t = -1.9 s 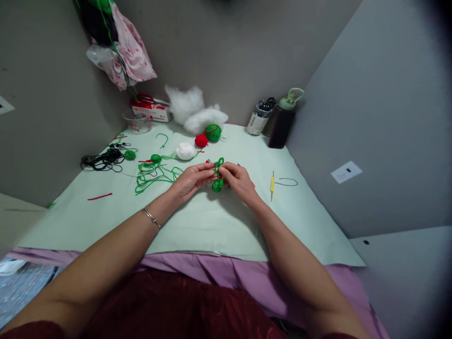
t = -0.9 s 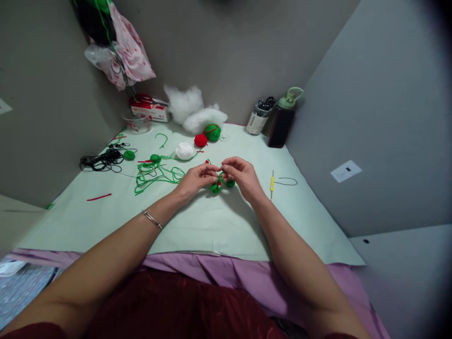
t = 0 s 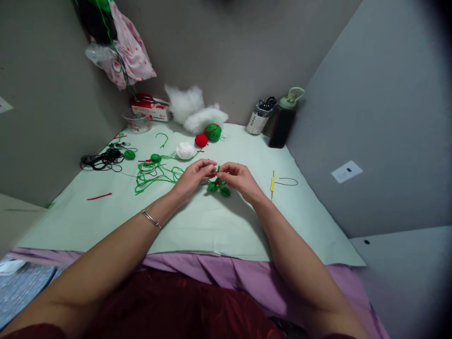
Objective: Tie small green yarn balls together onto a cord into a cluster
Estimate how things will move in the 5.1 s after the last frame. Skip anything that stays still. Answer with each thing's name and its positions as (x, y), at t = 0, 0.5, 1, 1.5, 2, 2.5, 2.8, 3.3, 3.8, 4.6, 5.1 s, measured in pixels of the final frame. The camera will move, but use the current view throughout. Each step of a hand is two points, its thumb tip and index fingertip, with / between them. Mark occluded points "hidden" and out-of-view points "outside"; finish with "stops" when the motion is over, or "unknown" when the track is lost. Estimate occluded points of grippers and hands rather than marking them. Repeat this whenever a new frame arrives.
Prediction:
green yarn ball cluster with red and white bits: (218, 186) (216, 190) (216, 194) (217, 184) (215, 175) stops
metal yarn needle: (218, 170) (229, 161) (230, 161) (237, 157) (231, 162) (222, 164) (221, 164) (222, 166) (220, 168) stops
left hand: (217, 166)/(217, 166) (225, 178)/(223, 184) (224, 184)/(220, 189) (219, 172)/(223, 180) (218, 165)/(217, 169) (210, 160)/(215, 166) (208, 161)/(216, 165) (209, 161)/(215, 165) (213, 162)/(215, 164) (217, 167)/(217, 158) (218, 169)/(219, 162)
right hand: (216, 173)/(219, 176) (225, 165)/(227, 169) (226, 163)/(229, 168) (236, 158)/(237, 161) (233, 159)/(235, 161) (225, 164)/(225, 165) (224, 165)/(224, 166) (225, 165)/(225, 168) (221, 170)/(223, 170) (223, 171)/(221, 168) (224, 173)/(224, 170)

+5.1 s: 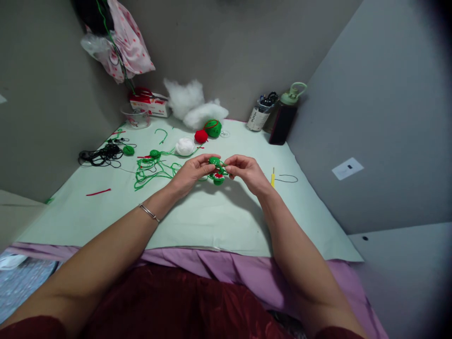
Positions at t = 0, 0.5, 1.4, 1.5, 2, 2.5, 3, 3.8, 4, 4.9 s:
green yarn ball cluster with red and white bits: (217, 170) (215, 170) (214, 173) (212, 174) (211, 174) (209, 180) (209, 182) (209, 184) stops
left hand: (217, 165)/(219, 158) (219, 166)/(220, 158) (218, 164)/(217, 161) (218, 163)/(216, 163) (219, 163)/(216, 164) (223, 172)/(220, 173) (222, 172)/(220, 175) (222, 170)/(217, 177) (221, 170)/(218, 177) (224, 176)/(223, 177)
right hand: (224, 168)/(224, 166) (221, 165)/(222, 166) (226, 159)/(227, 162) (224, 161)/(227, 164) (218, 168)/(221, 172) (220, 167)/(222, 170) (221, 169)/(222, 172) (221, 166)/(223, 169) (223, 164)/(224, 167) (228, 157)/(229, 161)

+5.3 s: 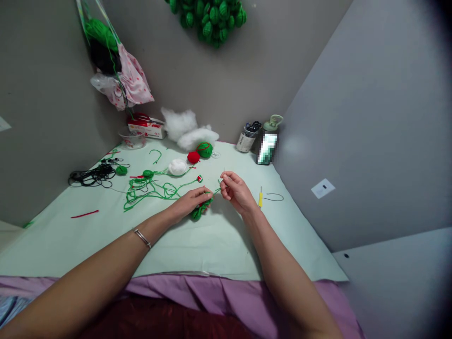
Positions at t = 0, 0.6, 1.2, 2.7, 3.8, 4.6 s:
green yarn ball cluster with red and white bits: (201, 208) (199, 209) (200, 206) (199, 206) (199, 198) (200, 194)
metal yarn needle: (224, 173) (223, 174) (225, 173) (215, 177) (227, 169) (207, 188)
left hand: (215, 195)/(213, 199) (215, 197)/(213, 201) (215, 197)/(214, 198) (215, 196)/(216, 193) (205, 184)/(209, 189) (201, 182)/(208, 181)
right hand: (222, 176)/(222, 178) (224, 175)/(223, 179) (225, 174)/(225, 178) (217, 180)/(215, 182) (226, 172)/(225, 176) (209, 190)/(207, 194)

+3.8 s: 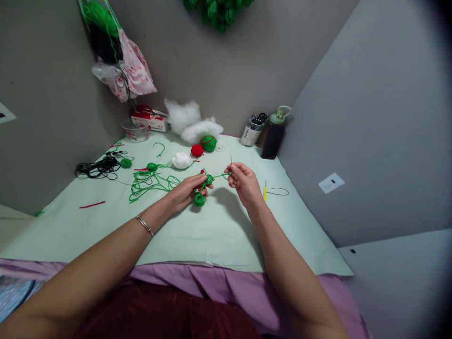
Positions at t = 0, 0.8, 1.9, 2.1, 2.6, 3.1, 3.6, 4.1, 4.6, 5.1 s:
green yarn ball cluster with red and white bits: (203, 191) (204, 187) (205, 186) (205, 186) (205, 187) (203, 185) (205, 181) stops
metal yarn needle: (231, 162) (211, 181) (212, 179) (212, 179) (212, 180) (212, 181) (212, 179) hidden hidden hidden
left hand: (209, 176)/(212, 182) (204, 175)/(211, 174) (204, 174)/(211, 172) (204, 174)/(211, 174) (204, 174)/(211, 173) (207, 176)/(209, 170) (207, 174)/(208, 169) (208, 178)/(209, 170) stops
right hand: (230, 165)/(229, 169) (213, 183)/(211, 186) (213, 182)/(212, 185) (214, 181)/(214, 184) (214, 182)/(213, 185) (214, 183)/(214, 187) (213, 180)/(212, 184) (211, 181)/(210, 184) (212, 181)/(209, 182) (211, 182)/(213, 184)

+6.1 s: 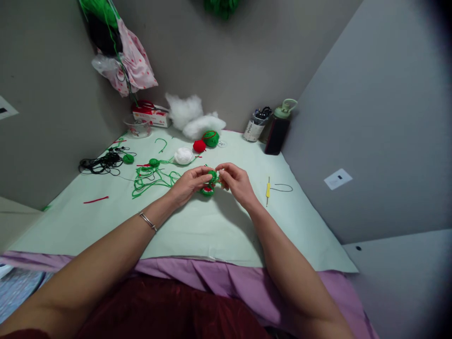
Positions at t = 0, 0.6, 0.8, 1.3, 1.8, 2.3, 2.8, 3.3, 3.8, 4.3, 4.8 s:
green yarn ball cluster with red and white bits: (209, 184) (211, 192) (210, 191) (210, 195) (208, 198) (207, 192) (202, 181) (204, 183) (205, 183) (208, 185) (203, 180)
metal yarn needle: (220, 171) (228, 170) (222, 174) hidden hidden hidden (220, 184) (220, 184) hidden hidden hidden
small thread snips: hidden hidden hidden hidden hidden hidden (235, 173) (244, 168) (218, 176) (214, 179) (226, 166)
left hand: (215, 176)/(214, 172) (218, 178)/(213, 181) (217, 178)/(213, 180) (219, 182)/(220, 183) (219, 183)/(217, 185) (214, 176)/(218, 179) (207, 169)/(212, 166) (213, 180)/(217, 166) (212, 182)/(217, 164) (214, 187)/(219, 168) (208, 171)/(210, 159)
right hand: (218, 172)/(216, 171) (227, 166)/(228, 171) (222, 172)/(222, 176) (230, 165)/(232, 170) (225, 166)/(231, 171) (241, 162)/(243, 165) (236, 175)/(233, 173) (247, 171)/(242, 171) (220, 176)/(219, 183) (216, 180)/(217, 185) (225, 168)/(226, 172)

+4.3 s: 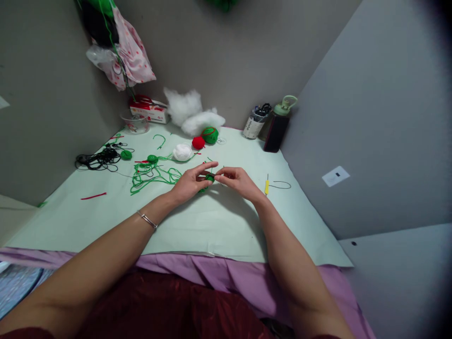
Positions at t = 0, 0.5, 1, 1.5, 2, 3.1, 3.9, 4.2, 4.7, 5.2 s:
green yarn ball cluster with red and white bits: (207, 182) (202, 177) (202, 175) (220, 173) (218, 175) (219, 177) (223, 168) (223, 170) (223, 174) (211, 190)
small thread snips: (213, 176) (225, 163) (229, 168) hidden hidden hidden (235, 180) (235, 180) (236, 182) hidden
left hand: (214, 184)/(219, 164) (208, 168)/(210, 156) (202, 162)/(207, 153) (209, 167)/(208, 159) (220, 185)/(223, 173) (216, 171)/(223, 176) (213, 174)/(207, 175) (213, 173)/(210, 171) (215, 178)/(213, 174) (217, 177)/(213, 181)
right hand: (216, 177)/(216, 182) (225, 165)/(225, 168) (210, 179)/(209, 177) (226, 166)/(227, 169) (232, 162)/(232, 166) (235, 159)/(234, 164) (242, 155)/(243, 159) (241, 155)/(242, 159) (238, 156)/(238, 161) (221, 166)/(221, 172)

